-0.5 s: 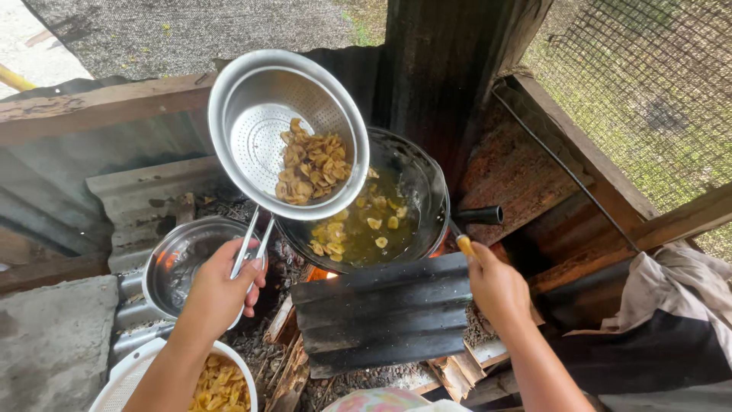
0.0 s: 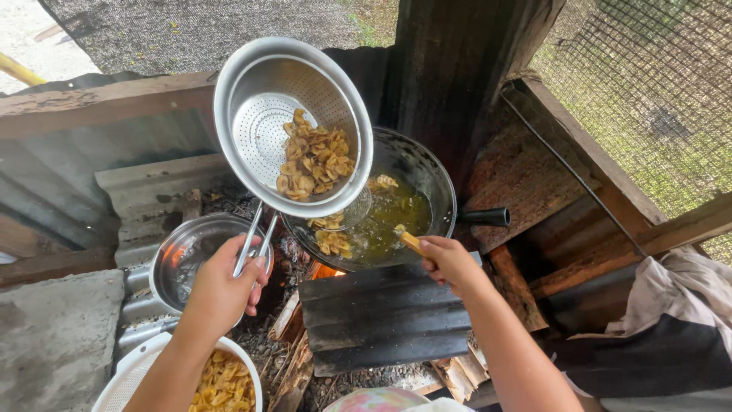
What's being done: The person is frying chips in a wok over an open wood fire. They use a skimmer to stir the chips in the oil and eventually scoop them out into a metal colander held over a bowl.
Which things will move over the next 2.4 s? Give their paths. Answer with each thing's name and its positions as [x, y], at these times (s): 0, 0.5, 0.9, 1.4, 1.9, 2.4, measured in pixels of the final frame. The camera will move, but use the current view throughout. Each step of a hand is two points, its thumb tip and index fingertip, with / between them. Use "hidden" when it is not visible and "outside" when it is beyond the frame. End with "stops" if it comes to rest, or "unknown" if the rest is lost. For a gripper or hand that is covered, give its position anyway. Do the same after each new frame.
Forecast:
metal colander with long handle: [293, 127] [286, 140] [317, 153] [301, 140] [284, 131] [281, 134]
wire skimmer with wooden handle: [364, 214] [424, 159] [359, 170] [442, 142] [381, 233] [390, 219]
left hand: [262, 262]/[260, 242] [259, 266]/[255, 248] [278, 272]/[278, 254] [269, 261]/[267, 244] [255, 263]/[251, 243] [253, 267]/[251, 247]
right hand: [423, 244]/[413, 241] [493, 227]/[486, 218] [428, 239]/[423, 213] [489, 233]/[493, 212] [444, 281]/[439, 274] [472, 267]/[457, 261]

